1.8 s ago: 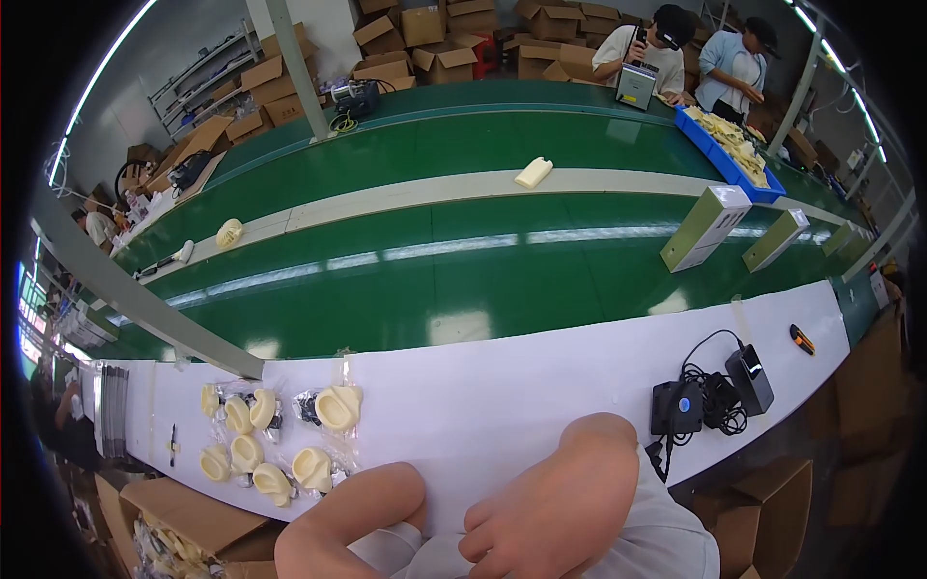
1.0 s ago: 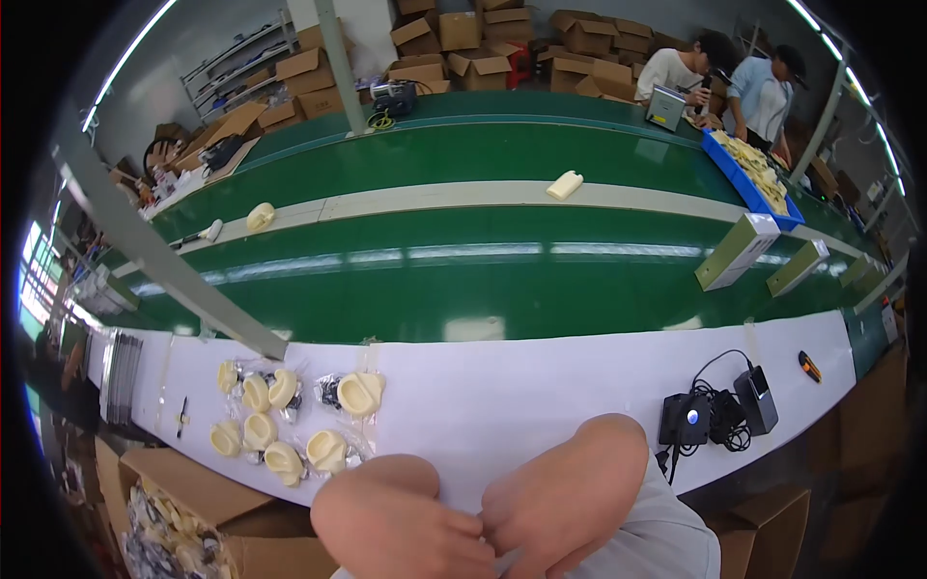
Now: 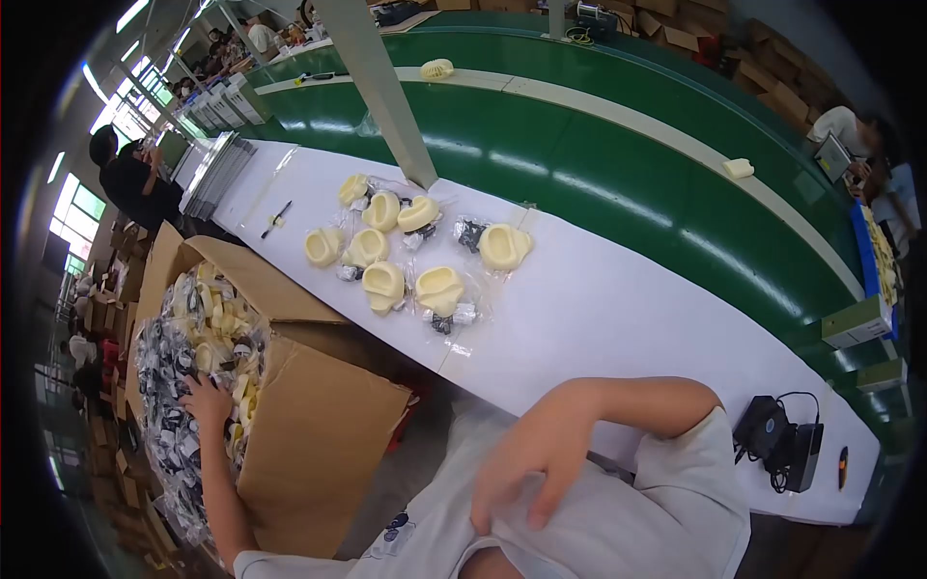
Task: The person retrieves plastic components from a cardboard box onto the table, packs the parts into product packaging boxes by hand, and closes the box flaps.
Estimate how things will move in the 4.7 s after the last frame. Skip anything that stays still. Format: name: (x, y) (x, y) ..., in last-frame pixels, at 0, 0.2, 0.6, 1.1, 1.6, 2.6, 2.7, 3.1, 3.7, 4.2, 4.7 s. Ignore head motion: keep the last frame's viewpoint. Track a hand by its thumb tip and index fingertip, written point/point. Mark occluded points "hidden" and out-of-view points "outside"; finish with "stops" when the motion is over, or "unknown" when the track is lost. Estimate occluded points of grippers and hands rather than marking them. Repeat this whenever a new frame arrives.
cream plastic base: hidden hidden hidden hidden hidden (190, 308) (181, 304) (322, 383) (596, 178) (622, 191) (598, 177)
bagged black cable: hidden hidden hidden hidden hidden hidden hidden (327, 338) (613, 160) hidden hidden
left hand: (217, 386)/(192, 373) (217, 385)/(196, 376) (256, 379)/(239, 353) (261, 384)/(251, 357) (256, 371)/(247, 337) (183, 323)/(172, 303) (174, 317)/(161, 300) (291, 370)/(273, 336) (598, 177)/(594, 150) (614, 193)/(613, 197) (588, 178)/(591, 187)
right hand: (537, 521)/(488, 525) (499, 498)/(471, 502) (464, 465)/(468, 462) (461, 464)/(470, 461) (459, 460)/(469, 456) (453, 455)/(461, 452) (453, 456)/(460, 453) (451, 342)/(432, 316) (618, 149)/(613, 162) (640, 172)/(633, 190) (632, 191)/(638, 196)

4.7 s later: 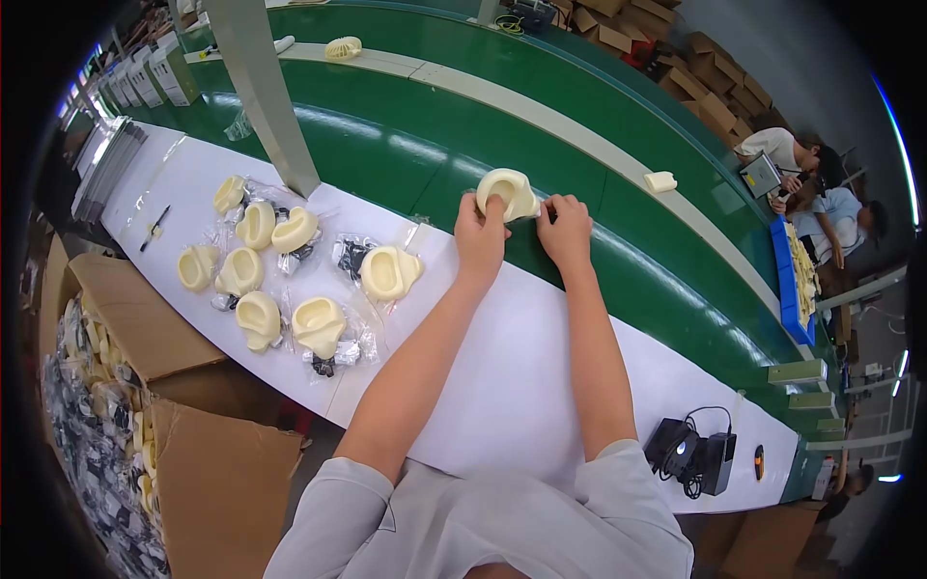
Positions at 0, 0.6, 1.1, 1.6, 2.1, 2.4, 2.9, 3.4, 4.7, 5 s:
right hand: (543, 206)/(549, 212) (555, 206)/(562, 217) (568, 213)/(577, 226) (576, 215)/(582, 215) stops

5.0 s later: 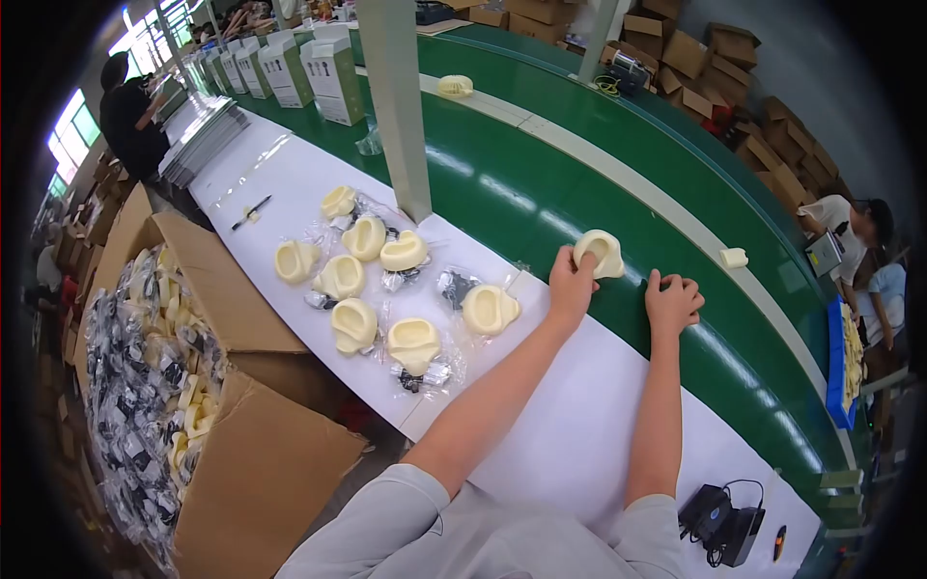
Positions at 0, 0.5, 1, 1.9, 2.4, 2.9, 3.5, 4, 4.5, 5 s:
cream plastic base: (600, 253) (601, 256) (609, 264) (618, 276) (617, 279) (612, 287) (613, 287) (610, 288) stops
left hand: (590, 250)/(588, 256) (588, 253)/(592, 263) (596, 257)/(595, 264) (608, 273)/(600, 271) (609, 275)/(599, 277) (608, 280)/(592, 276) (610, 275)/(594, 266) (608, 284)/(592, 275) (604, 284)/(586, 270) (609, 287)/(593, 280)

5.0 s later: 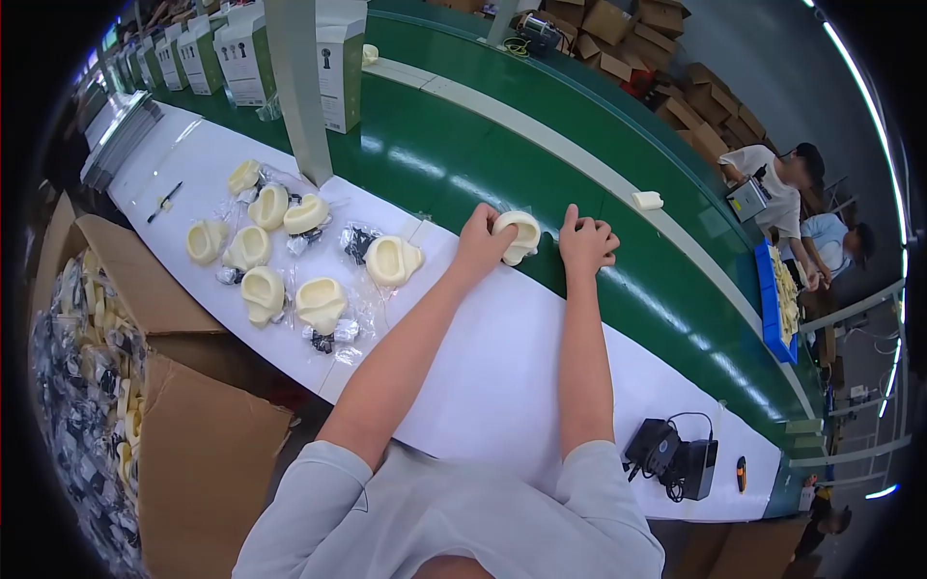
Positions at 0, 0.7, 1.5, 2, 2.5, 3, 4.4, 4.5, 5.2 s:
cream plastic base: (517, 236) (517, 236) (518, 236) (516, 234) (518, 236) (517, 235) (458, 50) (446, 60) (530, 77)
white and green product box: (339, 72) (339, 72) (339, 72) (339, 72) (339, 72) (339, 72) (440, 104) (450, 100) (491, 103)
left hand: (513, 228)/(497, 223) (514, 228)/(499, 225) (513, 226)/(496, 222) (511, 226)/(497, 223) (515, 226)/(501, 223) (516, 228)/(500, 225) (425, 22)/(427, 28) (431, 29)/(456, 41) (477, 60)/(483, 58)
right hand: (565, 219)/(578, 226) (578, 218)/(585, 230) (584, 216)/(590, 229) (581, 220)/(594, 231) (581, 224)/(599, 232) (585, 226)/(598, 233) (454, 39)/(474, 18) (448, 73)/(455, 55) (510, 89)/(549, 63)

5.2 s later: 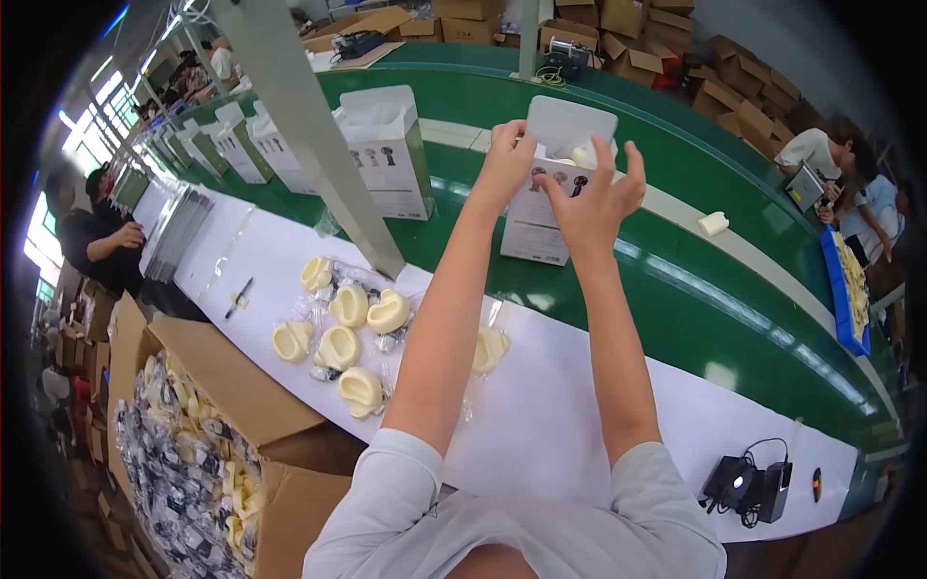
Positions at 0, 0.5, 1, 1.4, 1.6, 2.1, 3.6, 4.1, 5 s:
white and green product box: (550, 198) (575, 211) (592, 244) (590, 248) (525, 364) stops
white and green product box: (385, 159) (385, 159) (385, 159) (385, 159) (385, 159) (385, 159) (505, 200) (522, 207) (565, 232)
cream plastic base: hidden hidden hidden hidden hidden (219, 466) hidden (521, 158) hidden
left hand: (522, 133)/(526, 126) (547, 150)/(540, 139) (587, 214)/(580, 197) (460, 313)/(475, 280) (204, 471)/(194, 458) (186, 481)/(185, 479) (444, 125)/(464, 116) (508, 156)/(494, 135) (572, 201)/(567, 193)
right hand: (565, 169)/(599, 138) (610, 158)/(628, 150) (614, 217)/(621, 199) (640, 206)/(639, 185) (467, 262)/(450, 239) (233, 475)/(223, 472) (489, 169)/(481, 140) (538, 177)/(553, 153) (604, 213)/(608, 201)

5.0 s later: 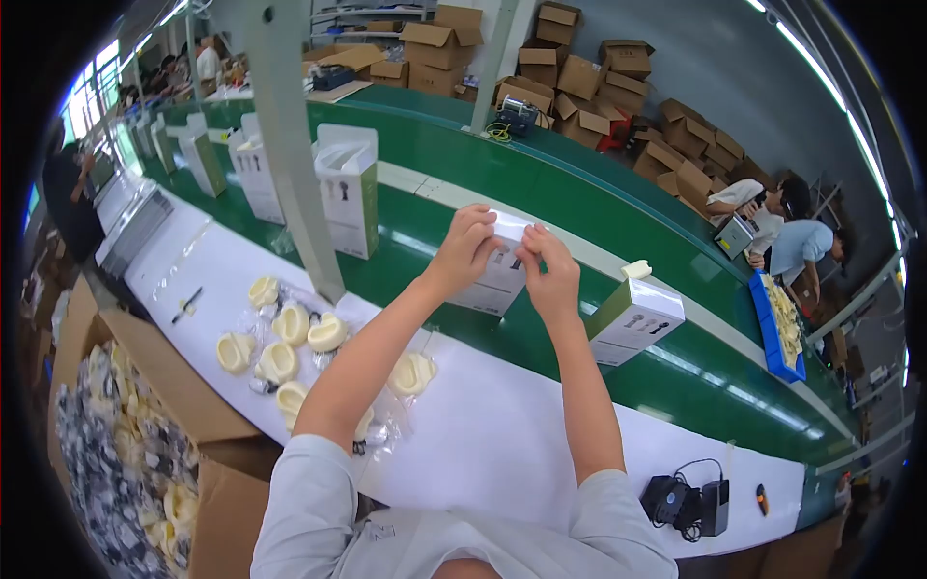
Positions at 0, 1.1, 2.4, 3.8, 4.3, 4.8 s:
white and green product box: (492, 271) (620, 325) stops
white and green product box: (346, 193) (346, 193) (346, 193) (449, 247) (458, 258) (417, 324)
cream plastic base: hidden (134, 478) (478, 188) hidden hidden hidden
left hand: (500, 241)/(496, 233) (76, 467)/(83, 473) (465, 133)/(459, 141) (434, 197)/(430, 179) (458, 218)/(453, 203) (159, 401)/(155, 391)
right hand: (527, 252)/(531, 242) (155, 504)/(141, 493) (467, 188)/(466, 137) (480, 205)/(488, 198) (494, 226)/(500, 223) (432, 228)/(442, 220)

